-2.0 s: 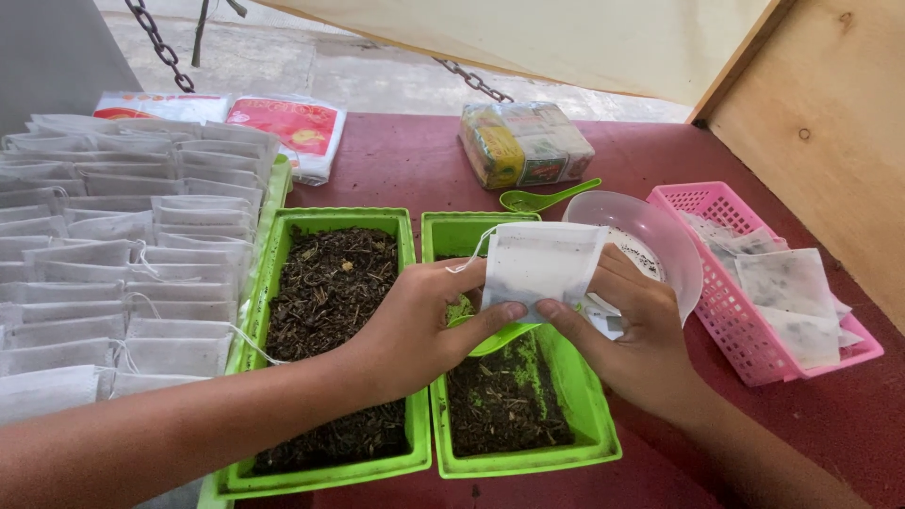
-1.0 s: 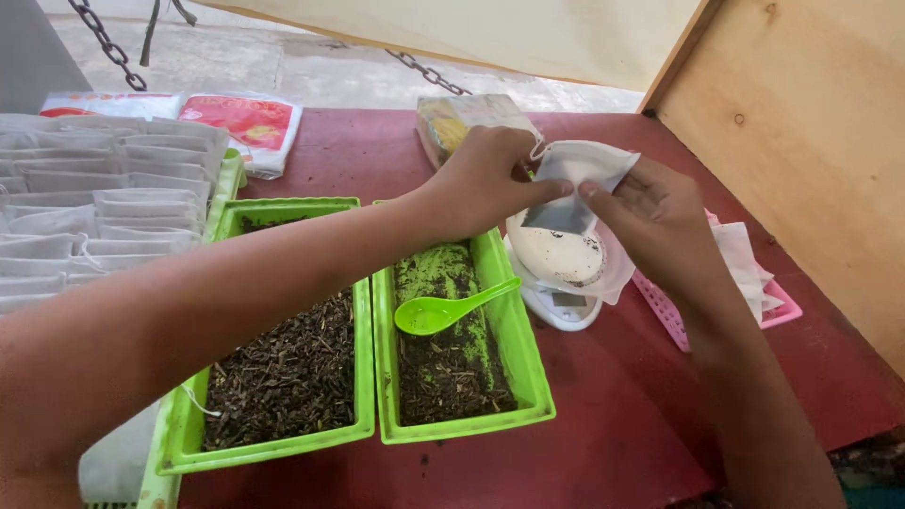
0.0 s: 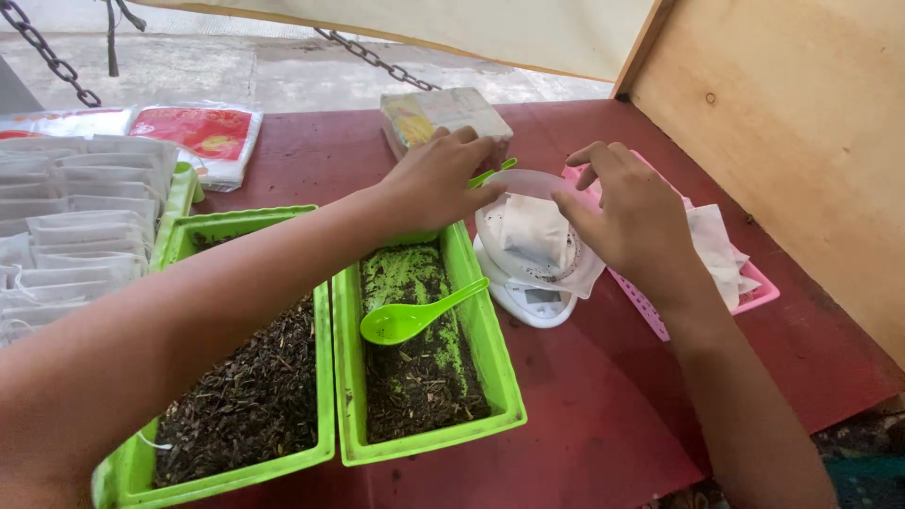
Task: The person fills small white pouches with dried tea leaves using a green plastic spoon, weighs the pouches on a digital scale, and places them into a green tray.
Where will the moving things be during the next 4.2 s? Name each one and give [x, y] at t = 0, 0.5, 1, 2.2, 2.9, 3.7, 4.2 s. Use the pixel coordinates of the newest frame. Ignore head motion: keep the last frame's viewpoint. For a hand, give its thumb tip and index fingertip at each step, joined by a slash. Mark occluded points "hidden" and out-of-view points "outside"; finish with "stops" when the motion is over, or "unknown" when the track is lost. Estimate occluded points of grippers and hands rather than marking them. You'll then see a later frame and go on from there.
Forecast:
left hand: [500, 191]/[493, 170] [484, 213]/[475, 188] [502, 230]/[488, 176] [485, 265]/[445, 199] [483, 269]/[446, 199] [481, 267]/[451, 206] [483, 267]/[454, 210]
right hand: [554, 194]/[571, 171] [578, 188]/[589, 185] [581, 194]/[589, 192] stops

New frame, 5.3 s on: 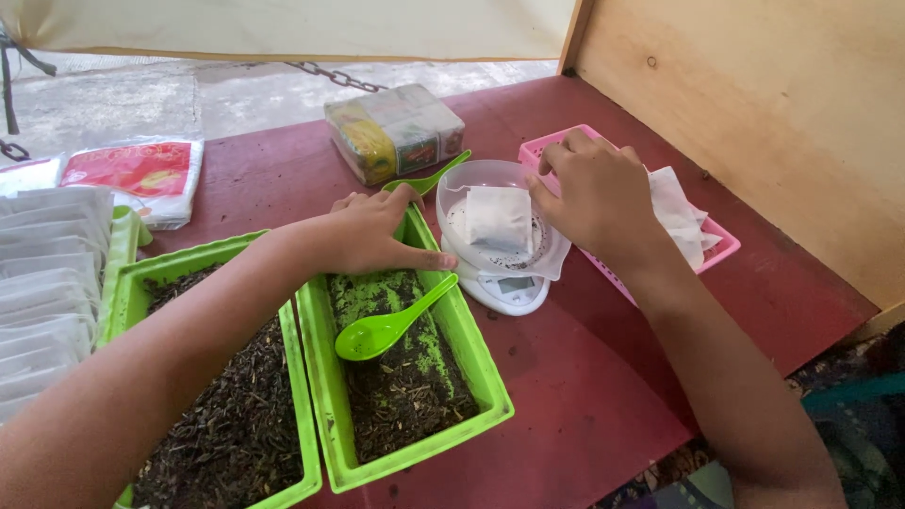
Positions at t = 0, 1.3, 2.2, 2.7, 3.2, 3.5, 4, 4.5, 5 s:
white drawstring tea pouch: [498, 221] [498, 221] [498, 221] [500, 226] [478, 174] [482, 168] [295, 299] outside outside
left hand: [453, 267]/[417, 211] [453, 266]/[415, 206] [444, 203]/[436, 162] [460, 219]/[455, 220] [478, 203]/[457, 166] [461, 182]/[470, 162] [253, 294]/[249, 277] outside outside
right hand: [534, 181]/[548, 177] [536, 183]/[545, 175] [523, 187]/[530, 184] [520, 213]/[518, 199] [512, 154]/[503, 109] [495, 168]/[510, 101] [306, 289]/[299, 281] outside outside

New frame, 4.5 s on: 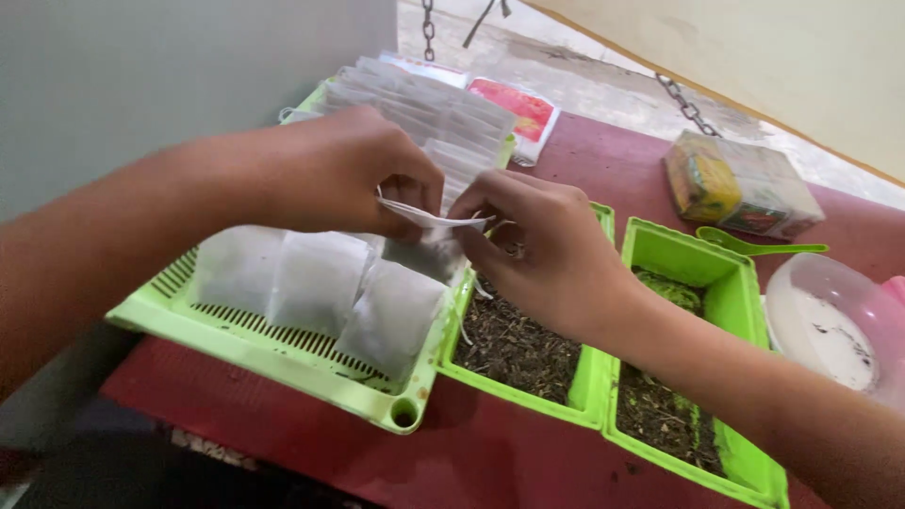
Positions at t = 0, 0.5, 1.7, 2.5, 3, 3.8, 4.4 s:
white drawstring tea pouch: [427, 243] [331, 275] [370, 339] stops
left hand: [408, 238]/[404, 238] [317, 274]/[297, 268] [407, 312]/[409, 294] [632, 233]/[632, 206] [785, 338]/[830, 320] outside outside
right hand: [469, 233]/[457, 228] [356, 271]/[331, 262] [560, 253]/[550, 249] [831, 257]/[849, 283] outside outside outside

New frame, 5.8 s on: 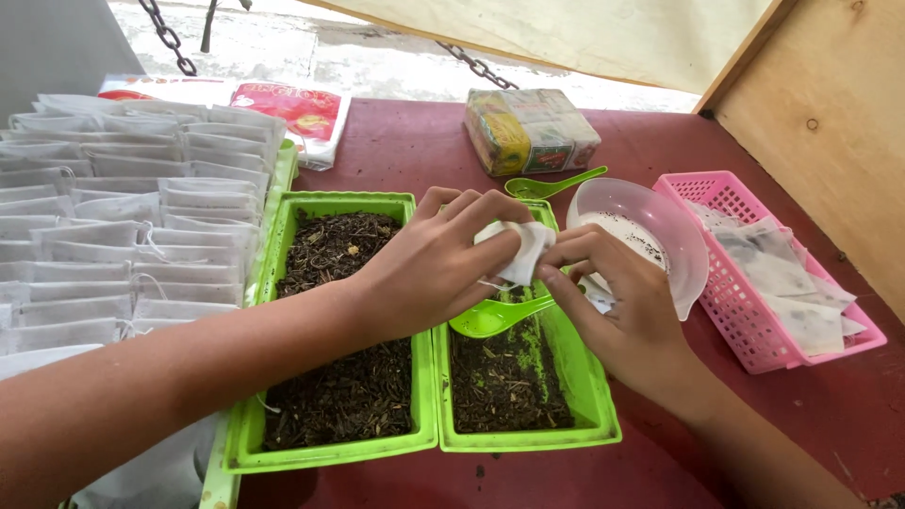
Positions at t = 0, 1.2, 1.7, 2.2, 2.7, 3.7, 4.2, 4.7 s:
white drawstring tea pouch: [518, 250] [528, 260] [532, 272] [520, 269] [498, 235] stops
bright green plastic spoon: [502, 314] [502, 314] [502, 314] [502, 314] [502, 314] [488, 288] [493, 361] [501, 284]
left hand: [515, 267]/[510, 252] [527, 314]/[535, 199] [531, 323]/[561, 208] [526, 297]/[533, 238] [509, 263]/[511, 199] [497, 251]/[493, 207] stops
right hand: [544, 272]/[541, 264] [573, 263]/[555, 250] [548, 287]/[540, 273] [554, 268]/[546, 263] [538, 302]/[550, 292] [548, 301]/[522, 285] [562, 315]/[523, 334] [558, 280]/[533, 269]

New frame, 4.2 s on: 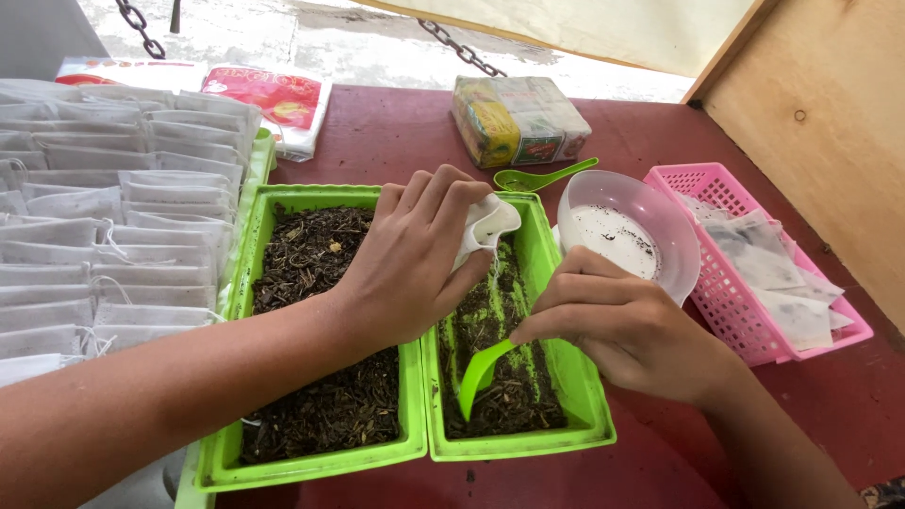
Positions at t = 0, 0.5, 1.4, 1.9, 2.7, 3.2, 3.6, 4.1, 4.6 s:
bright green plastic spoon: [484, 365] [485, 281] [457, 319] [477, 357] [469, 307] [465, 326] [525, 251] [516, 321] [504, 320]
left hand: [493, 251]/[486, 205] [492, 253]/[487, 201] [489, 248]/[482, 195] [489, 249]/[483, 197] [490, 248]/[483, 198] [490, 247]/[486, 197] [490, 249]/[487, 201] [487, 260]/[503, 184] [493, 253]/[517, 182]
right hand: [556, 317]/[514, 337] [551, 279]/[525, 268] [544, 302]/[514, 294] [552, 323]/[521, 320] [559, 295]/[529, 286] [547, 315]/[518, 305] [585, 250]/[564, 242] [569, 284]/[542, 284] [568, 286]/[541, 283]

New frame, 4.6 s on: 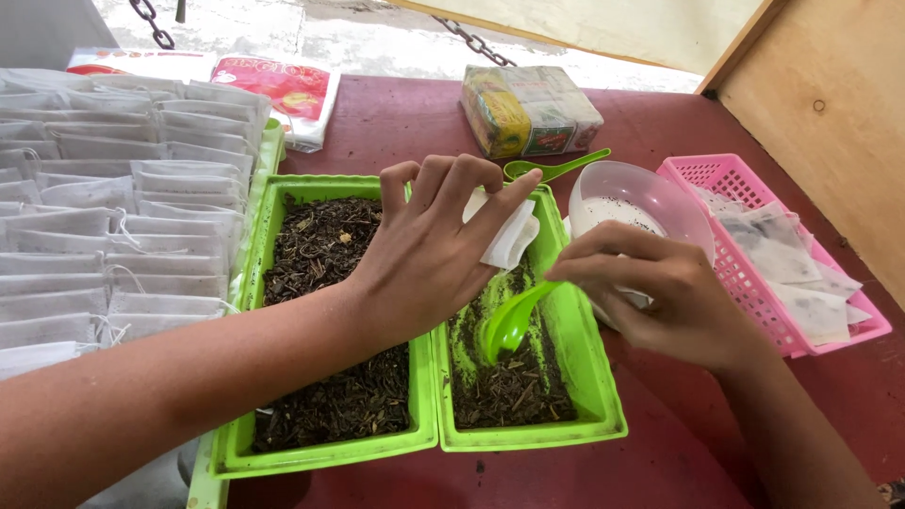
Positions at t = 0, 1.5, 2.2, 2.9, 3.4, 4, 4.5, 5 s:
bright green plastic spoon: [516, 311] [510, 303] [516, 362] [537, 303] [553, 364] [522, 312] [495, 346] [513, 367]
left hand: [503, 244]/[528, 172] [502, 257]/[516, 175] stops
right hand: [579, 279]/[552, 275] [570, 278]/[546, 276] [554, 328]/[531, 332] [584, 270]/[559, 272] [590, 327]/[570, 330] [561, 318]/[551, 299] [555, 334]/[531, 328] [546, 342]/[530, 343]

